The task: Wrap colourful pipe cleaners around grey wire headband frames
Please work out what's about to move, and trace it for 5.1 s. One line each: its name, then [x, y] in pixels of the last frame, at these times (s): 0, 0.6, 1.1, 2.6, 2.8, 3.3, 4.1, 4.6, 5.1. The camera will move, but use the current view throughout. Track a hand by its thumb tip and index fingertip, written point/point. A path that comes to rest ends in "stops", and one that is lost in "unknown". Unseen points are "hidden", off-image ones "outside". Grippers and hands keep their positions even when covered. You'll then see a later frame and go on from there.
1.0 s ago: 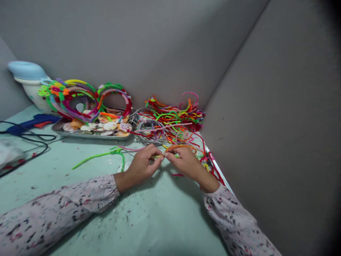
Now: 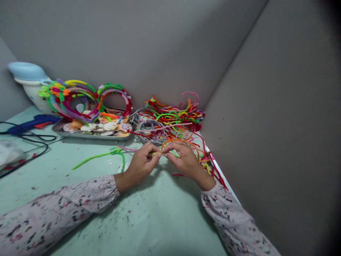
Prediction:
orange pipe cleaner: [180, 141] [178, 138] [179, 139] [187, 140] [186, 141] [188, 140] [179, 135] [176, 145] [174, 145]
grey wire headband frame: [164, 154] [164, 153] [165, 153] [163, 154] [163, 155] [163, 154] [166, 149] [164, 142] [164, 140]
left hand: [160, 153]/[160, 156] [159, 153]/[160, 156] [160, 154]/[161, 156] [160, 155]/[161, 157] [161, 155]/[161, 158] [161, 155]/[161, 157] [160, 153]/[163, 154] [155, 147]/[158, 148] [155, 146]/[156, 146]
right hand: [165, 153]/[163, 153] [164, 153]/[160, 152] [165, 154]/[162, 154] [166, 153]/[165, 156] [166, 152]/[165, 157] [166, 153]/[165, 156] [174, 145]/[173, 145] [160, 160]/[158, 153] [163, 159]/[161, 148]

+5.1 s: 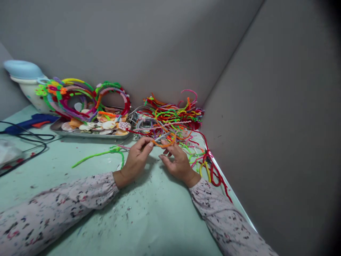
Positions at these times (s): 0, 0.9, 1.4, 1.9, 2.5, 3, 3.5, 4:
orange pipe cleaner: [173, 142] [180, 150] [180, 154] [170, 138] [190, 145] [195, 141] [192, 141] [196, 141]
grey wire headband frame: [163, 138] [163, 140] [163, 140] [163, 140] [165, 141] [165, 146] stops
left hand: [153, 144]/[154, 143] [156, 146]/[158, 146] [155, 146]/[157, 146] [156, 146]/[157, 146] [155, 146]/[158, 147] [157, 149]/[160, 151] stops
right hand: [162, 157]/[159, 145] [161, 164]/[163, 152] [167, 161]/[162, 157] [179, 151]/[186, 135] [152, 175]/[155, 175] [162, 154]/[161, 153] [164, 155]/[161, 154] [166, 154]/[162, 151]

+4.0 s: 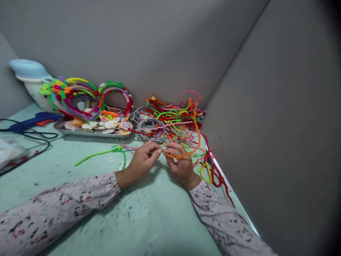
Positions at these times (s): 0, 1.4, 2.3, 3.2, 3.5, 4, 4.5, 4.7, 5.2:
orange pipe cleaner: [198, 142] [175, 141] [174, 141] [171, 136] [171, 133] [171, 134] [175, 136] [176, 136] [173, 139]
grey wire headband frame: [168, 147] [165, 152] [165, 154] [166, 152] [167, 151] [167, 152] [166, 153] stops

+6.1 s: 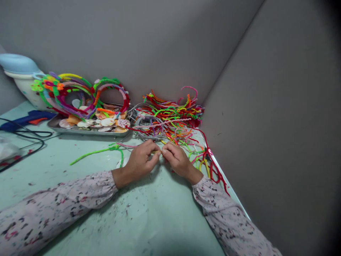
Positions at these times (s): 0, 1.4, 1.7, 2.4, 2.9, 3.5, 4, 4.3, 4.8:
orange pipe cleaner: [174, 138] [170, 140] [171, 140] [170, 140] [170, 143] [180, 147] [171, 133] [176, 134] [182, 143]
grey wire headband frame: [162, 151] [163, 150] [163, 149] [162, 142] [161, 138] [165, 139] [158, 127] [160, 127] [167, 136]
left hand: [159, 153]/[159, 155] [160, 152]/[162, 153] [160, 152]/[160, 156] [155, 144]/[157, 147] [153, 142]/[155, 144] [154, 148]/[157, 148] [147, 136]/[149, 137] [149, 137]/[150, 140] [156, 147]/[158, 151]
right hand: [163, 150]/[164, 157] [167, 146]/[166, 152] [166, 147]/[165, 153] [161, 153]/[163, 148] [164, 155]/[163, 153] [163, 157]/[159, 151] [162, 151]/[159, 142] [159, 150]/[155, 140] [155, 141]/[154, 141]

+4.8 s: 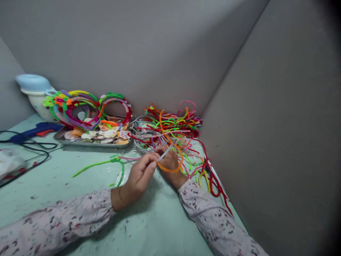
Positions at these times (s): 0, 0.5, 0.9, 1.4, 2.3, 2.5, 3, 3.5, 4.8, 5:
orange pipe cleaner: [181, 158] [190, 180] [186, 172] [183, 159] [183, 147] [184, 155] [185, 153] [189, 152] [178, 153] [177, 151]
grey wire headband frame: [167, 151] [176, 172] [172, 165] [169, 154] [166, 163] [166, 167] [163, 168] [167, 162] stops
pile of grey wire frames: [149, 137] [147, 134] [144, 126] [147, 131] stops
left hand: [156, 162]/[158, 165] [159, 179]/[163, 182] [157, 173]/[160, 175] [155, 158]/[157, 162] [156, 157]/[158, 161] [158, 160]/[161, 160] [156, 159]/[155, 164] [159, 162]/[159, 164] [162, 163]/[161, 166] [162, 163]/[161, 167]
right hand: [155, 153]/[154, 154] [145, 151]/[145, 153] [144, 137]/[143, 137] [164, 160]/[157, 151] [182, 155]/[182, 142] [178, 151]/[180, 143] [168, 157]/[167, 151] [163, 163]/[162, 160] [164, 163]/[164, 162] [164, 164]/[164, 163]

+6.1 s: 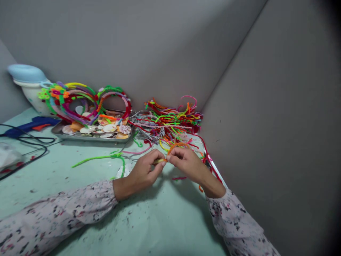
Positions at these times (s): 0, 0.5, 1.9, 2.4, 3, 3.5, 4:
orange pipe cleaner: [177, 145] [177, 146] [172, 147] [161, 154] [159, 153] [161, 154] [162, 156]
grey wire headband frame: [167, 159] [168, 161] [168, 157] [164, 154] stops
left hand: [164, 162]/[164, 164] [164, 164]/[165, 165] [164, 159]/[163, 162] [161, 156]/[160, 158] stops
right hand: [168, 157]/[171, 164] [169, 159]/[172, 165] [166, 158]/[163, 157] [164, 154]/[162, 153] [162, 153]/[161, 156] [163, 154]/[163, 157] [163, 153]/[166, 158]

